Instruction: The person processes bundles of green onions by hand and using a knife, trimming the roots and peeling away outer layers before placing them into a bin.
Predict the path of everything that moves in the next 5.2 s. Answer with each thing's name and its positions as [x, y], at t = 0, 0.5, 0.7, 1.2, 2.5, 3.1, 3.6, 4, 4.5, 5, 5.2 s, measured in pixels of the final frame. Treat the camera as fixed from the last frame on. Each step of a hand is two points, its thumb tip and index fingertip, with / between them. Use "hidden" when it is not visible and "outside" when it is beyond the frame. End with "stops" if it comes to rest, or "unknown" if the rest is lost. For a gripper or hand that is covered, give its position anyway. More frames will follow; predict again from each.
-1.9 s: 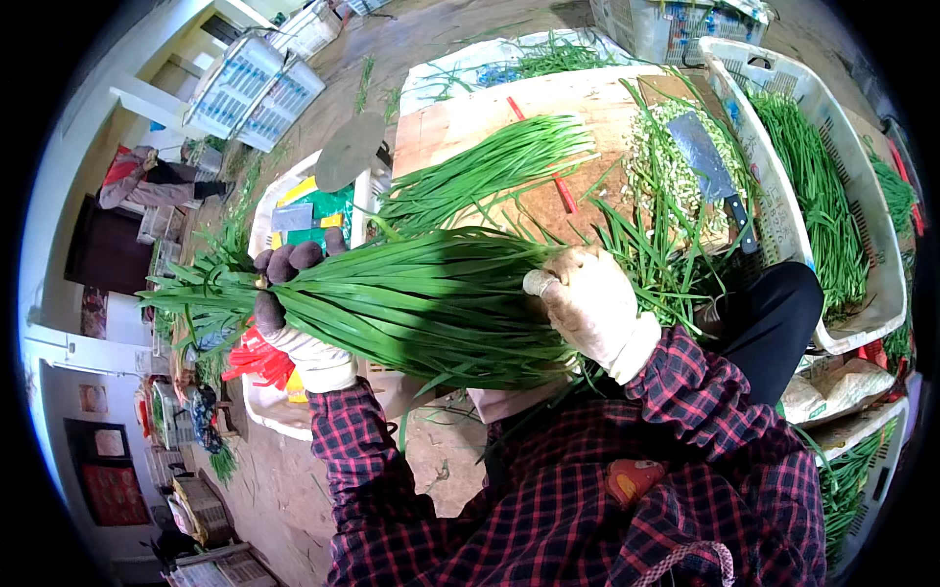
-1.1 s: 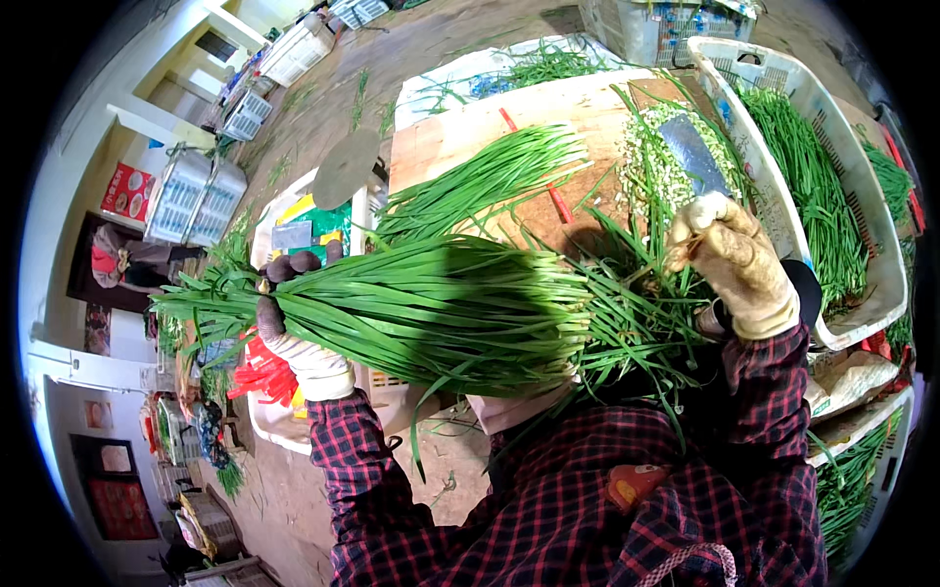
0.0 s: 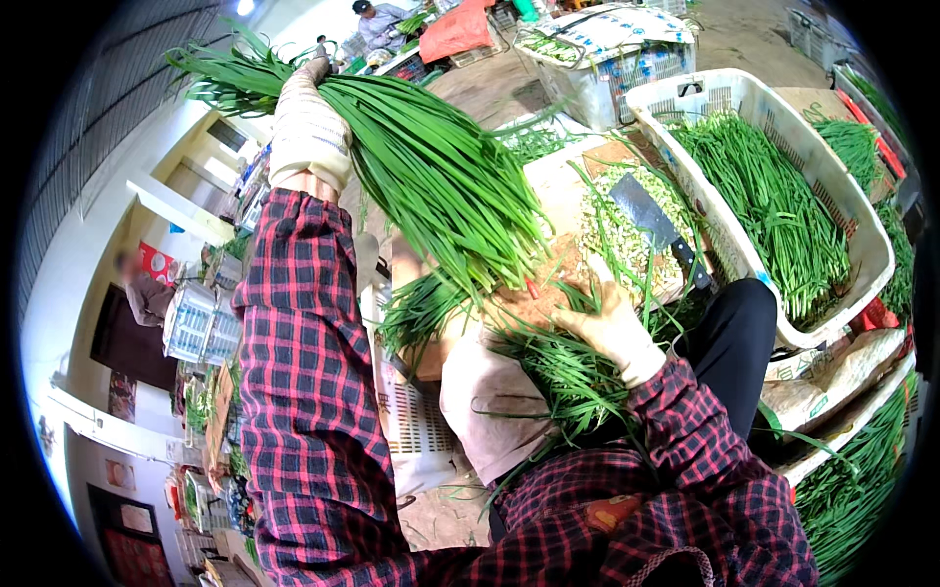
large bunch of green onions: [408, 158] [421, 166] [398, 185] [372, 175] [369, 185] [379, 176] [426, 157] [448, 149] [454, 152] [461, 173] [472, 170]
left hand: [301, 61]/[323, 67] [330, 35]/[347, 31] [285, 60]/[312, 52] [224, 83]/[244, 68] [246, 68]/[261, 61] [272, 86]/[273, 58] [322, 35]/[327, 32] [348, 54]/[346, 20] [345, 23]/[375, 26] [364, 45]/[380, 42] [380, 49]/[396, 53]
right hand: [554, 318]/[575, 267] [562, 288]/[547, 291] [566, 314]/[557, 318] [602, 367]/[594, 350] [569, 361]/[570, 339] [550, 363]/[551, 358] [519, 303]/[531, 258] [527, 291]/[535, 272] [545, 279]/[552, 261] [538, 296]/[541, 294] [547, 298]/[552, 303]

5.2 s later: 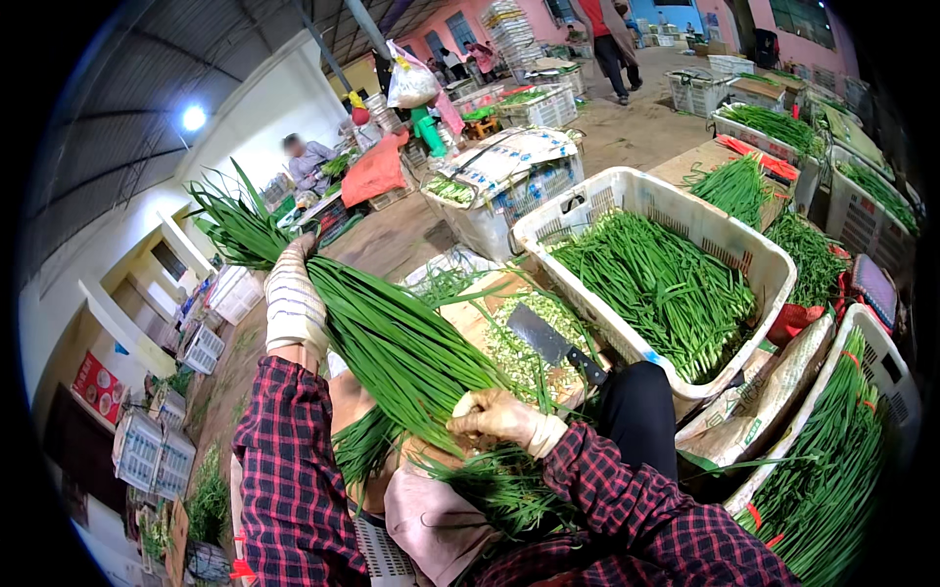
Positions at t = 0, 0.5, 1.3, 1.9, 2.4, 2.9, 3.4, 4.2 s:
large bunch of green onions: [374, 335] [380, 356] [381, 351] [362, 367] [377, 354] [369, 364] [348, 372] [343, 362]
left hand: [299, 235]/[311, 235] [301, 249]/[312, 253] [329, 242]/[325, 231] [308, 251]/[310, 253] [324, 256]/[322, 256] [316, 266]/[318, 266] [275, 260]/[281, 266] [255, 278]/[267, 279]
right hand: [452, 426]/[458, 430] [505, 460]/[484, 467] [464, 390]/[459, 343] [444, 403]/[449, 400] [440, 402]/[453, 392] [441, 371]/[435, 380] [498, 484]/[502, 467] [503, 405]/[498, 413]

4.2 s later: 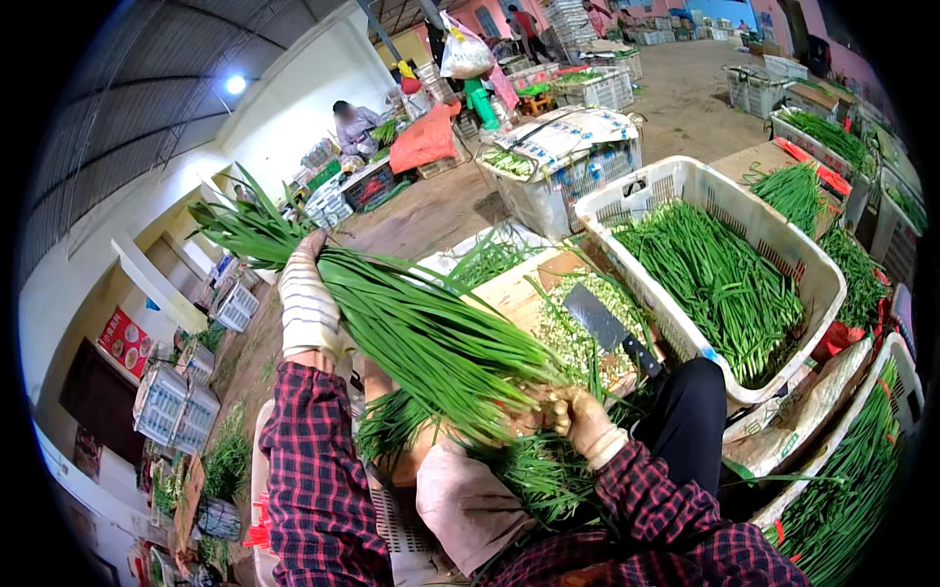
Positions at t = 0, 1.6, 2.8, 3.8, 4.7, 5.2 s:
large bunch of green onions: [404, 326] [375, 336] [471, 502] [508, 493] [529, 497] [533, 499]
left hand: [314, 230]/[327, 231] [262, 240]/[270, 218] [443, 553]/[447, 527] [507, 482]/[497, 429] [510, 494]/[516, 484] [500, 496]/[512, 490]
right hand: [561, 386]/[555, 394] [527, 449]/[519, 457] [543, 424]/[505, 440] [564, 434]/[532, 426] [532, 422]/[541, 407] [538, 396]/[540, 396]

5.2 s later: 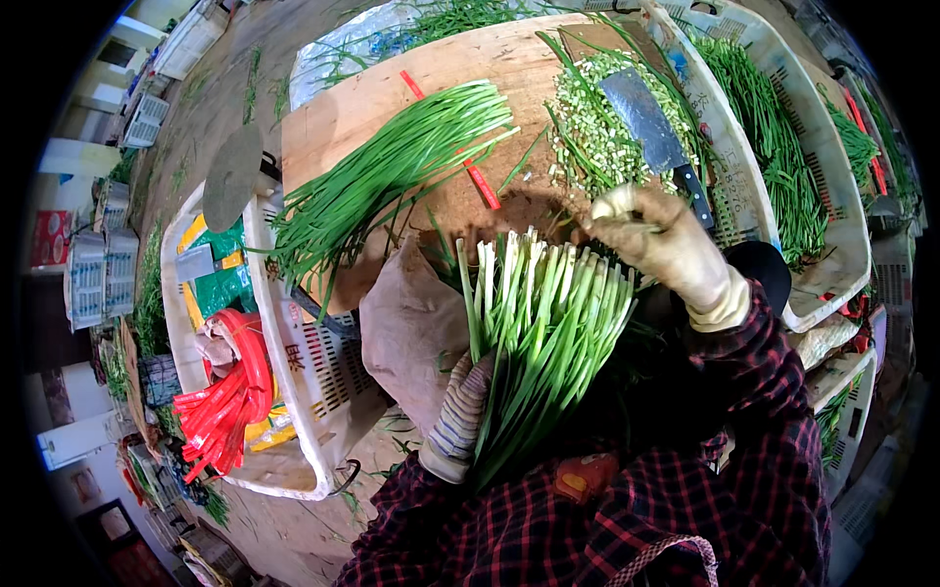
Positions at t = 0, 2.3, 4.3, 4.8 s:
large bunch of green onions: [532, 360] [515, 350] hidden [502, 373]
right hand: [598, 234]/[594, 231] [568, 343]/[549, 362] [595, 350]/[611, 350] [575, 358]/[540, 313]

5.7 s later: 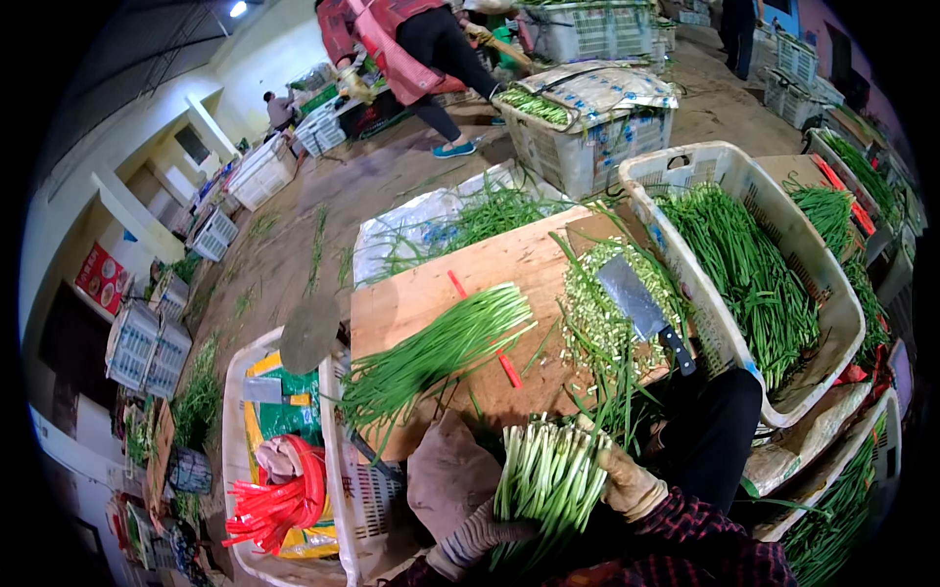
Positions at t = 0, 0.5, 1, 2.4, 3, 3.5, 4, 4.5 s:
large bunch of green onions: [543, 496] [543, 492] [541, 490] [523, 504] [524, 504] [519, 498] [512, 507] [484, 500]
left hand: [537, 535]/[537, 486] [526, 493]/[514, 437] [539, 484]/[536, 447] [534, 476]/[520, 435] [536, 501]/[520, 445] [530, 529]/[522, 448] [500, 482]/[481, 429] [466, 500]/[460, 454]
right hand: [599, 455]/[579, 423] [557, 454]/[546, 427] [559, 453]/[555, 431] [550, 447]/[548, 429] [533, 464]/[531, 432] [519, 471]/[515, 442] [527, 470]/[519, 442] [514, 478]/[509, 445]

